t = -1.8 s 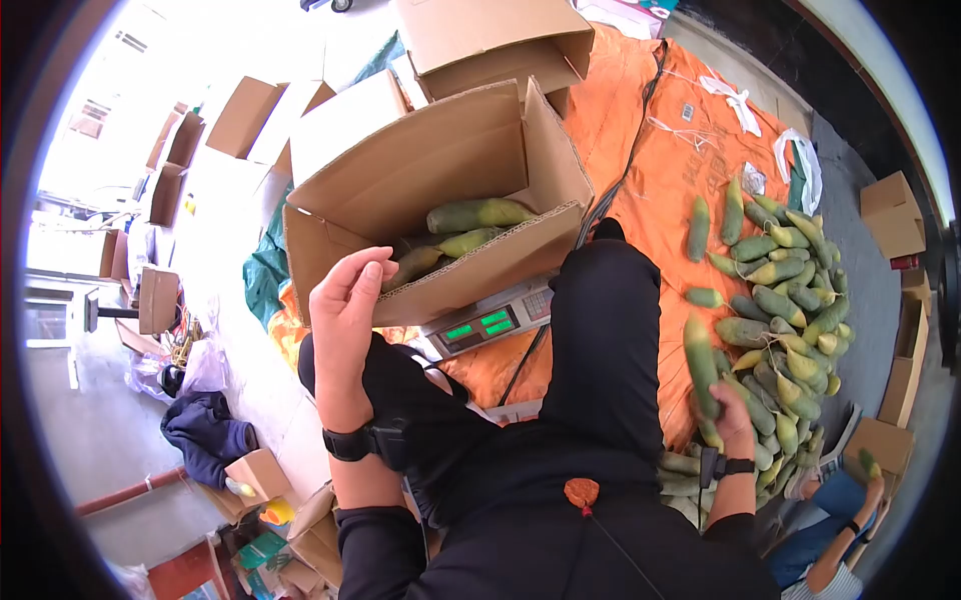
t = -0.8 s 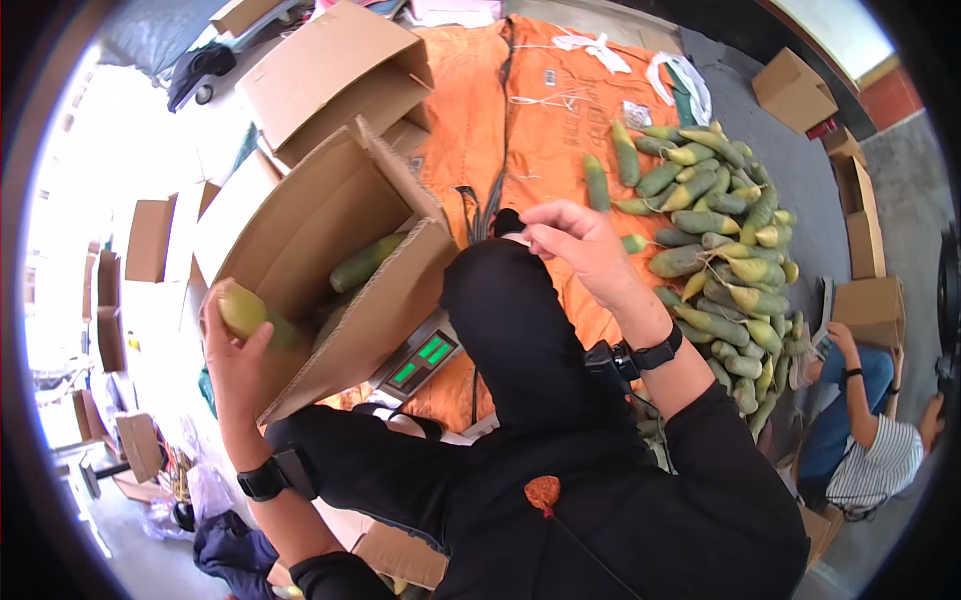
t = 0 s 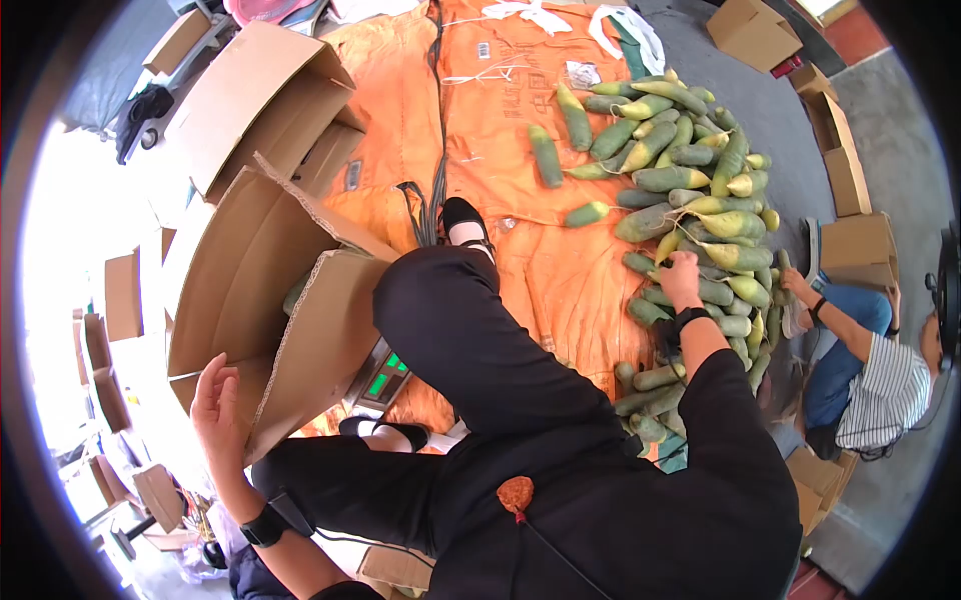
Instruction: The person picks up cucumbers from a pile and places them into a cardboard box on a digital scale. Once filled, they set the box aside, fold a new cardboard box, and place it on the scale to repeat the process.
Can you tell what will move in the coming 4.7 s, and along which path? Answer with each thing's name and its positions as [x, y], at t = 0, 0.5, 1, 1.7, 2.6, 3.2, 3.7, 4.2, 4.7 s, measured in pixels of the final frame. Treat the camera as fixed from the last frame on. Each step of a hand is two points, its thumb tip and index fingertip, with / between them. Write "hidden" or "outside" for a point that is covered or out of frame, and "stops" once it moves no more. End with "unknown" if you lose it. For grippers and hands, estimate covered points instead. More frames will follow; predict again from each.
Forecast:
green cucumber with yellow tip: [269, 353] [299, 343] [299, 343] [299, 343] hidden hidden hidden hidden hidden
green-yellow cucumber with long root: hidden [738, 258] [726, 228] [198, 266] [271, 299] [297, 309] [261, 355] [252, 381] [243, 402]
plump yellow-green cucumber: hidden hidden hidden hidden hidden hidden [740, 235] [721, 212] [263, 62]
left hand: [235, 380]/[228, 357] [236, 395]/[235, 382] [225, 398]/[226, 383] [215, 419]/[213, 400] [242, 397]/[240, 387] [239, 391]/[241, 380] [235, 393]/[233, 385] [235, 396]/[234, 387] [228, 409]/[190, 383]
right hand: [666, 269]/[671, 257] [687, 264]/[689, 252] [718, 244]/[718, 250] [88, 111]/[169, 184] [496, 178]/[493, 174] [671, 212]/[663, 210] [724, 233]/[721, 228] [813, 198]/[797, 188] unknown

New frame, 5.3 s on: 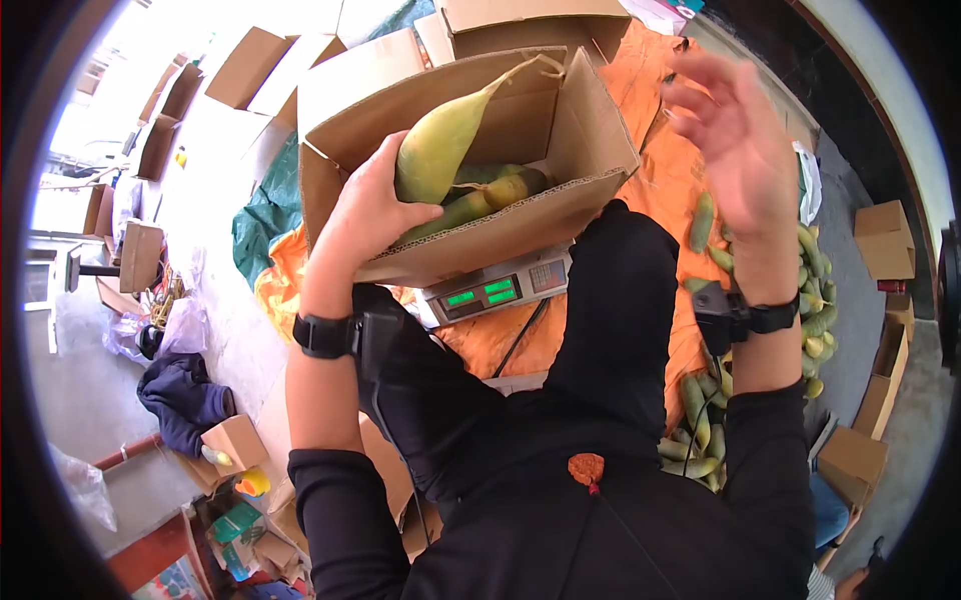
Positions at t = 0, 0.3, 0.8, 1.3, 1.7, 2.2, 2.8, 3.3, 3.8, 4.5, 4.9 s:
plump yellow-green cucumber: [440, 147] [480, 199] [492, 193] [504, 188] [513, 184] stops
long green cucumber with yellow tip: [695, 409] [695, 409] [695, 409] [694, 397] [688, 389] [676, 394] [670, 395] [745, 279] [598, 105] [445, 177] [451, 186]
left hand: [438, 209]/[418, 138] [421, 205]/[423, 173] [439, 217]/[444, 181] [435, 233]/[435, 204] [443, 230]/[442, 203] [453, 223]/[448, 202] [453, 222]/[445, 202] [451, 230]/[443, 204] [453, 194]/[417, 111] [418, 212]/[400, 174] [404, 183]/[400, 164]
right hand: [744, 70]/[694, 58] [752, 238]/[741, 235] [656, 399]/[653, 401] [691, 398]/[697, 393] [680, 398]/[699, 376] [676, 396]/[684, 379] [663, 407]/[673, 389] [759, 282]/[782, 262] [729, 99]/[702, 74] [711, 254]/[710, 246] [665, 366]/[664, 366]

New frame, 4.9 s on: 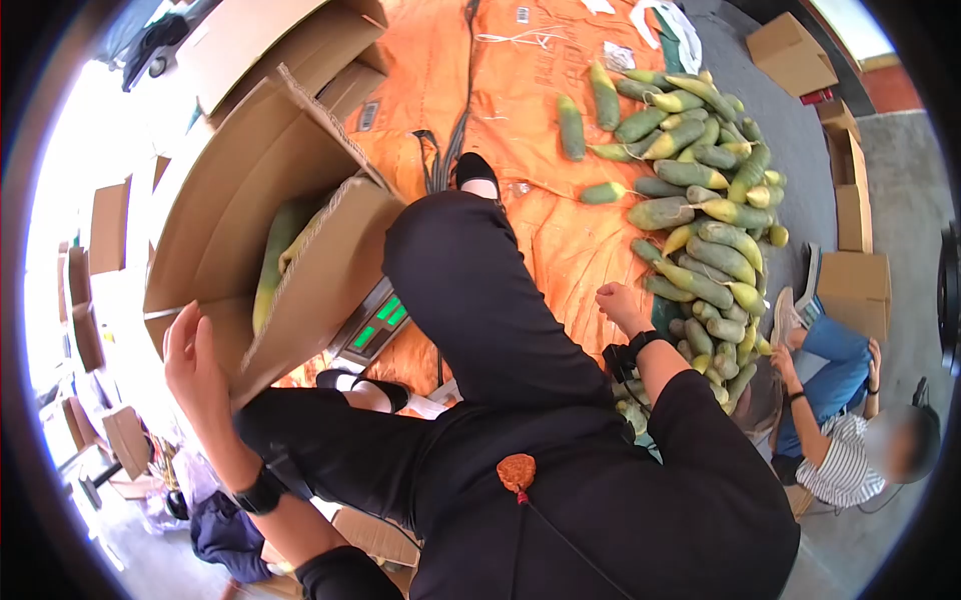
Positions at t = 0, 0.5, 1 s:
left hand: [204, 322]/[196, 304] [219, 347]/[215, 329] [232, 342]/[226, 327]
right hand: [597, 296]/[597, 295] [661, 278]/[665, 263] [676, 290]/[674, 277]

